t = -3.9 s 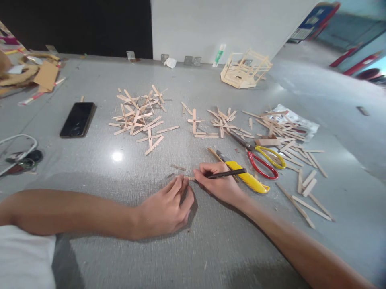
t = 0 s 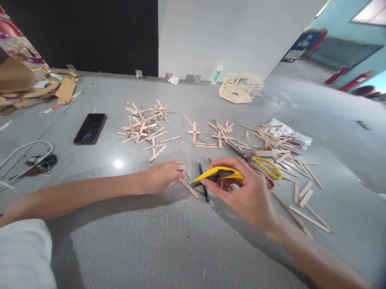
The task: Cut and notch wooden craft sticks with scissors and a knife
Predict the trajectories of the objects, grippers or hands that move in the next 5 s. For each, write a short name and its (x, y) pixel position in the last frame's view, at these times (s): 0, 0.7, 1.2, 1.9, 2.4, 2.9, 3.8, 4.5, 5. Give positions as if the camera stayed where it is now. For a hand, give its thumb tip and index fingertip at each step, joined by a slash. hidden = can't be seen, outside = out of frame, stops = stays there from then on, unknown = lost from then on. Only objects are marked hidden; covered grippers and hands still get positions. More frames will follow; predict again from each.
yellow utility knife: (218, 174) (234, 189) (235, 190) (233, 190) (233, 190) (240, 191) (233, 192) (228, 194) (229, 205)
left hand: (181, 178)/(179, 183) (176, 189)/(185, 178) (185, 196)/(188, 180) (183, 197)/(189, 180) (181, 197)/(190, 179) (180, 199)/(191, 181) (182, 198)/(191, 181) stops
right hand: (204, 177)/(211, 169) (200, 178)/(196, 180) (196, 180)/(202, 187) (195, 180)/(203, 191) (195, 179)/(204, 190) (201, 174)/(203, 178) (196, 179)/(202, 191) (195, 179)/(204, 192) (195, 183)/(205, 195)

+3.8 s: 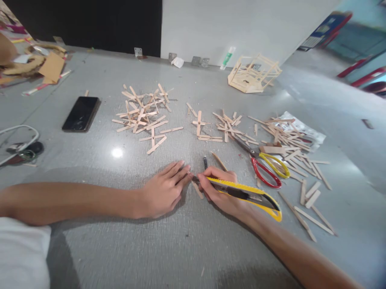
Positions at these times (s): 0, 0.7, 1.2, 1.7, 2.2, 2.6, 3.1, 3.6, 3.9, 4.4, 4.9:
yellow utility knife: (240, 192) (235, 194) (235, 206) (239, 200) (236, 199) (234, 200) (237, 208) (237, 201) (236, 201) stops
right hand: (197, 175)/(203, 187) (197, 175)/(206, 190) (197, 179)/(207, 192) (199, 176)/(205, 192) (197, 176)/(203, 191) (196, 176)/(205, 192) (197, 180)/(207, 195) (198, 176)/(204, 192) stops

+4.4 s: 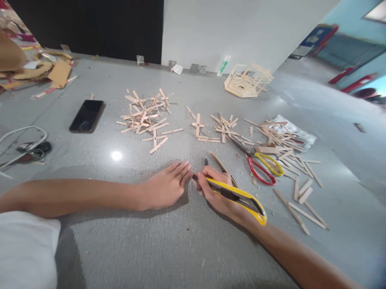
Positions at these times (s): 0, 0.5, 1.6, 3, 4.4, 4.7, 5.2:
yellow utility knife: (232, 195) (231, 196) (234, 197) (233, 197) (249, 196) (246, 196) (245, 198)
marked wooden craft stick: (194, 182) (194, 181) (195, 182) (195, 182) (188, 181) (212, 148) (221, 154)
left hand: (182, 187)/(191, 172) (182, 188)/(189, 173) (181, 188)/(190, 173) (183, 188)/(191, 173) (175, 175)/(179, 181) (200, 152)/(199, 156) (205, 161)/(206, 170)
right hand: (197, 173)/(203, 188) (196, 173)/(205, 187) (198, 174)/(205, 188) (196, 174)/(205, 189) (219, 167)/(208, 164) (216, 167)/(203, 167) (214, 168)/(202, 170)

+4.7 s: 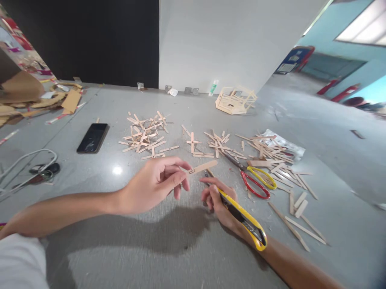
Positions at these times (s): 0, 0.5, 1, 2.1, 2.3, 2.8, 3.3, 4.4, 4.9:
yellow utility knife: (238, 211) (237, 213) (235, 213) (238, 218) (244, 213) (235, 209) (229, 206) (223, 211) (225, 208)
marked wooden craft stick: (200, 168) (204, 175) (207, 176) (203, 187) (191, 198) (188, 198) (192, 197) stops
left hand: (190, 172)/(190, 175) (191, 182)/(193, 189) (187, 182)/(191, 187) (191, 178)/(191, 184) (187, 190)/(181, 195) (172, 193)/(181, 188) (176, 198)/(187, 189) (180, 198)/(188, 188) (179, 197)/(188, 187)
right hand: (209, 183)/(198, 183) (207, 184)/(197, 186) (206, 184)/(197, 186) (205, 188)/(198, 185) (211, 188)/(204, 188) (197, 190)/(202, 200) (192, 189)/(196, 199) (190, 189)/(199, 203) (190, 190)/(198, 205)

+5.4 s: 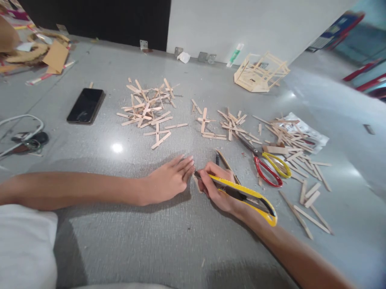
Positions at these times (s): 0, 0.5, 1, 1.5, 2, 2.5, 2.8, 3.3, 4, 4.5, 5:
yellow utility knife: (240, 193) (235, 195) (237, 197) (240, 195) (233, 195) (235, 201) (239, 196) (237, 193) (234, 200) (238, 195) (237, 192)
right hand: (199, 170)/(206, 187) (197, 170)/(204, 186) (197, 174)/(204, 188) (201, 171)/(207, 187) (197, 171)/(205, 185) (196, 175)/(204, 188) (200, 170)/(205, 186) (197, 169)/(204, 185) (196, 175)/(203, 186) (198, 169)/(205, 186) (196, 171)/(200, 179)

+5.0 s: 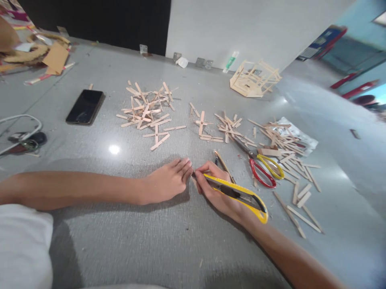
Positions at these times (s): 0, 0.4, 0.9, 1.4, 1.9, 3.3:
yellow utility knife: (233, 193) (235, 190) (234, 194) (234, 196) (236, 186) (236, 187)
right hand: (194, 172)/(198, 180) (202, 175)/(196, 179) (201, 176)/(198, 180) (196, 179)/(199, 187) (199, 168)/(204, 187) (197, 168)/(205, 190)

